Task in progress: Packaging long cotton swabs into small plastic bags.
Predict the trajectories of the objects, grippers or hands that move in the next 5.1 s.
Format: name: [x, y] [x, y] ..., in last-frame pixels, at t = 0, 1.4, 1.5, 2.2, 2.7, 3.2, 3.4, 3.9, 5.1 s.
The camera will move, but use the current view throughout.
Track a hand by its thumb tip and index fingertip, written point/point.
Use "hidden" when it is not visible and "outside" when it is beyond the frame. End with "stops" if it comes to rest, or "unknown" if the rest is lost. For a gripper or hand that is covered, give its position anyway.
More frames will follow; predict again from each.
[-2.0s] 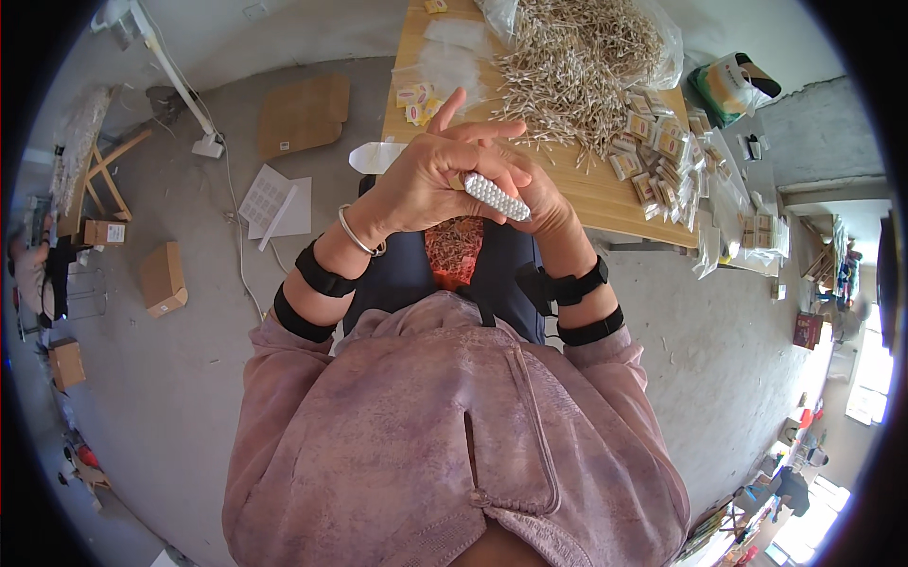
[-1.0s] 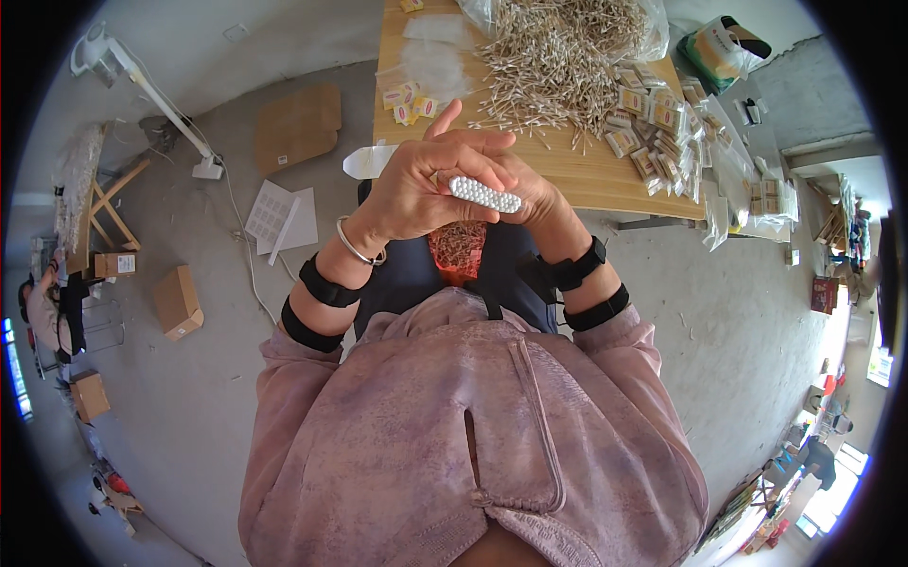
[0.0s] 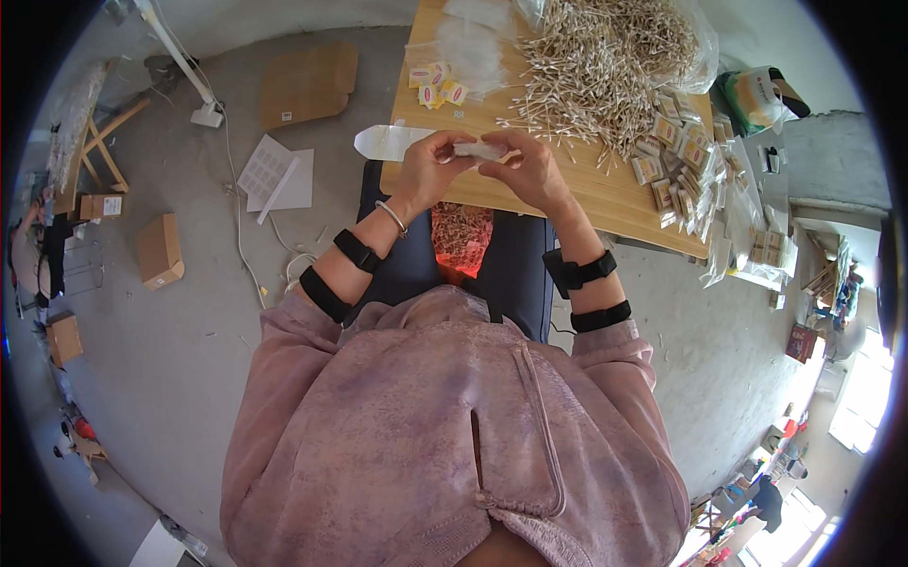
left hand: [472, 164]/[473, 144] [468, 170]/[472, 163] [469, 170]/[471, 163] [468, 172]/[464, 169] [468, 170]/[465, 166] [463, 168]/[461, 161] [461, 163]/[458, 159] [460, 162]/[458, 156] [469, 174]/[469, 155]
right hand: [481, 170]/[485, 139] [477, 171]/[478, 160] stops

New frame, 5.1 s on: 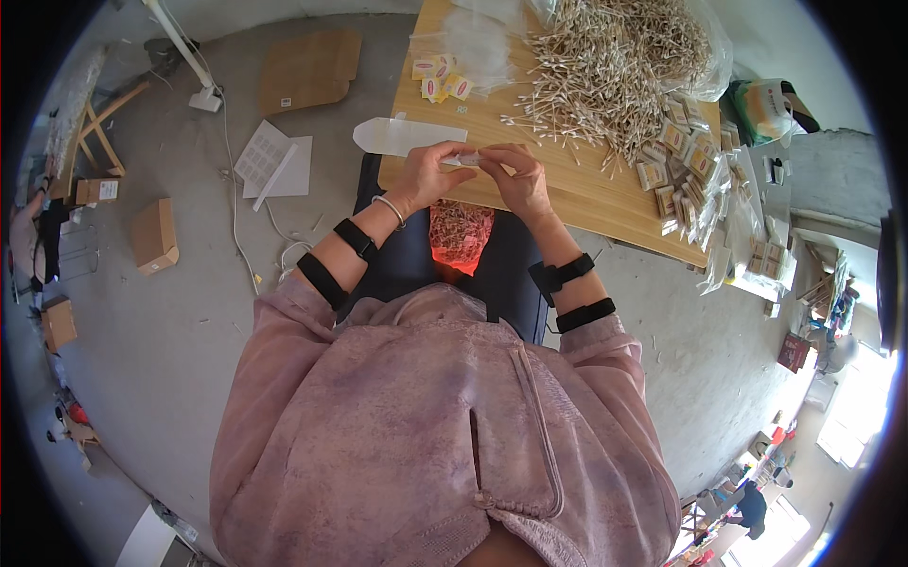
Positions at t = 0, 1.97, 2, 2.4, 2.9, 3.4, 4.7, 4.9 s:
left hand: [471, 171]/[472, 151] [477, 167]/[474, 151] [476, 167]/[473, 151] [475, 164]/[476, 160] [466, 155]/[473, 155] [465, 154]/[472, 147] [464, 153]/[475, 141] [462, 143]/[474, 135]
right hand: [482, 166]/[483, 155] [484, 162]/[486, 151] [485, 162]/[486, 151] [482, 164]/[482, 156] [480, 165]/[478, 159] [490, 160]/[487, 148] [488, 157]/[483, 143] [493, 146]/[488, 138]

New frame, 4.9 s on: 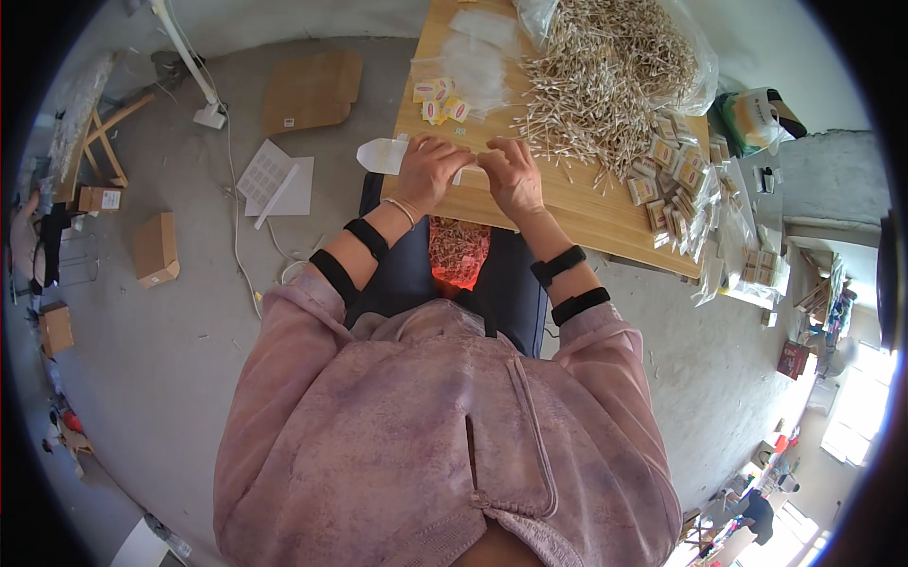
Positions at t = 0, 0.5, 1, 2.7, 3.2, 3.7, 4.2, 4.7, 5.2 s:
small clear bag filled with cotton swabs: [468, 169] [491, 189] [503, 209] [513, 195] [523, 192] [513, 161] [513, 150] [517, 145] [593, 169]
left hand: [459, 162]/[471, 154] [488, 210]/[507, 176] [517, 244]/[531, 218] [507, 227]/[515, 187] [505, 219]/[515, 174] [493, 187]/[509, 171] [485, 163]/[499, 143] [491, 158]/[488, 153] [446, 180]/[444, 177]
right hand: [489, 165]/[484, 157] [499, 156]/[486, 158] [497, 175]/[481, 174] [502, 206]/[509, 174] [510, 203]/[515, 171] [536, 167]/[549, 132] [533, 147]/[510, 150] [529, 155]/[511, 156] [602, 172]/[590, 177]

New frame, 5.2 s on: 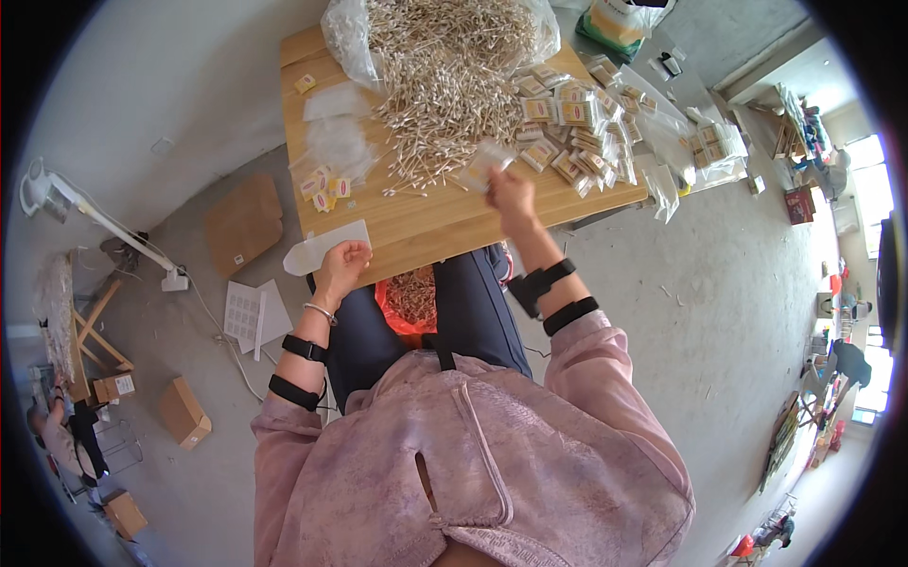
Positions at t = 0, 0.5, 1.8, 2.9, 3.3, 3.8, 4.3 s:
small empty clear plastic bag: hidden hidden [339, 160] [275, 230] [294, 231] [299, 242] [289, 239]
left hand: [367, 251]/[367, 249] [365, 240]/[361, 239] [337, 216]/[335, 208] [263, 233]/[272, 229] [296, 242]/[291, 238] [293, 246]/[296, 248] [288, 244]/[285, 247]
right hand: [493, 164]/[486, 175] [473, 154]/[468, 157] [360, 142]/[359, 149] [296, 227]/[304, 233] [295, 224]/[307, 231] [298, 242]/[312, 241] [298, 241]/[312, 234]

